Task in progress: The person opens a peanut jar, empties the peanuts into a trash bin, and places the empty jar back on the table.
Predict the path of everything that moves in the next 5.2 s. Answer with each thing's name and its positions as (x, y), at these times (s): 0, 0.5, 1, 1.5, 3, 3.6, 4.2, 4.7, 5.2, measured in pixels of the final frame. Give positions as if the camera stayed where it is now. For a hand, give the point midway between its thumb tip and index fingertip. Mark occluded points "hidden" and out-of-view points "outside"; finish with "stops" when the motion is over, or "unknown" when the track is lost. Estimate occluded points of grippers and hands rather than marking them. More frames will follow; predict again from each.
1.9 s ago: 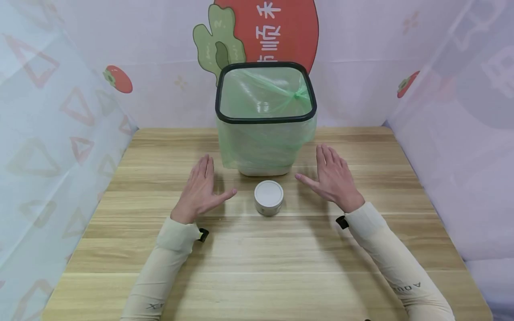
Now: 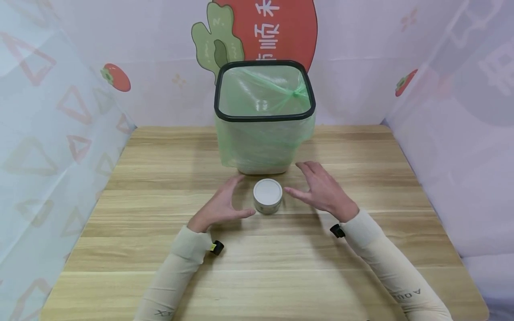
left hand: (245, 193) (251, 196) (255, 197) (259, 198) (263, 196) (264, 192) stops
right hand: (288, 177) (280, 182) (274, 185) (269, 188) (260, 195) (260, 191) stops

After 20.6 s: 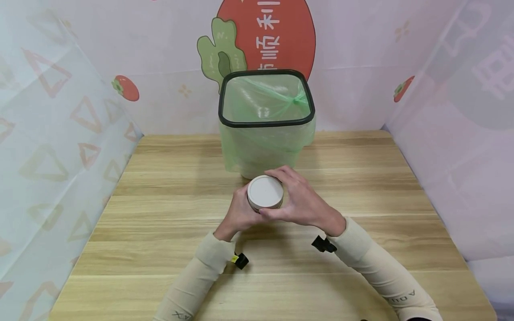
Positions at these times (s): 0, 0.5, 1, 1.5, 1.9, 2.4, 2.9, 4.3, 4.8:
clear peanut jar: (262, 207) (258, 202) (262, 199) stops
round white jar lid: (265, 191) (271, 187) (279, 184) (292, 183) (298, 184) (298, 192) (297, 200) (294, 212) (293, 214)
right hand: (258, 194) (264, 190) (273, 187) (285, 186) (291, 187) (293, 194) (291, 203) (289, 213) (289, 215)

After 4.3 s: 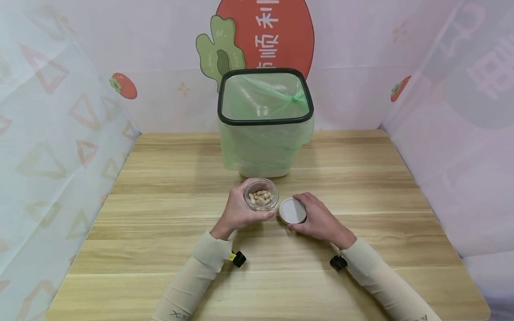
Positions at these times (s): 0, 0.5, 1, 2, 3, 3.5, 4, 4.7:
clear peanut jar: (261, 195) (261, 195) (261, 194) (255, 191) (246, 182) (243, 179) (239, 176) (230, 167)
left hand: (268, 199) (268, 198) (268, 198) (263, 193) (253, 184) (250, 181) (247, 177) (238, 168)
right hand: (287, 212) (288, 214) (288, 213) (293, 184) (304, 153) (309, 137) (311, 117) (310, 108)

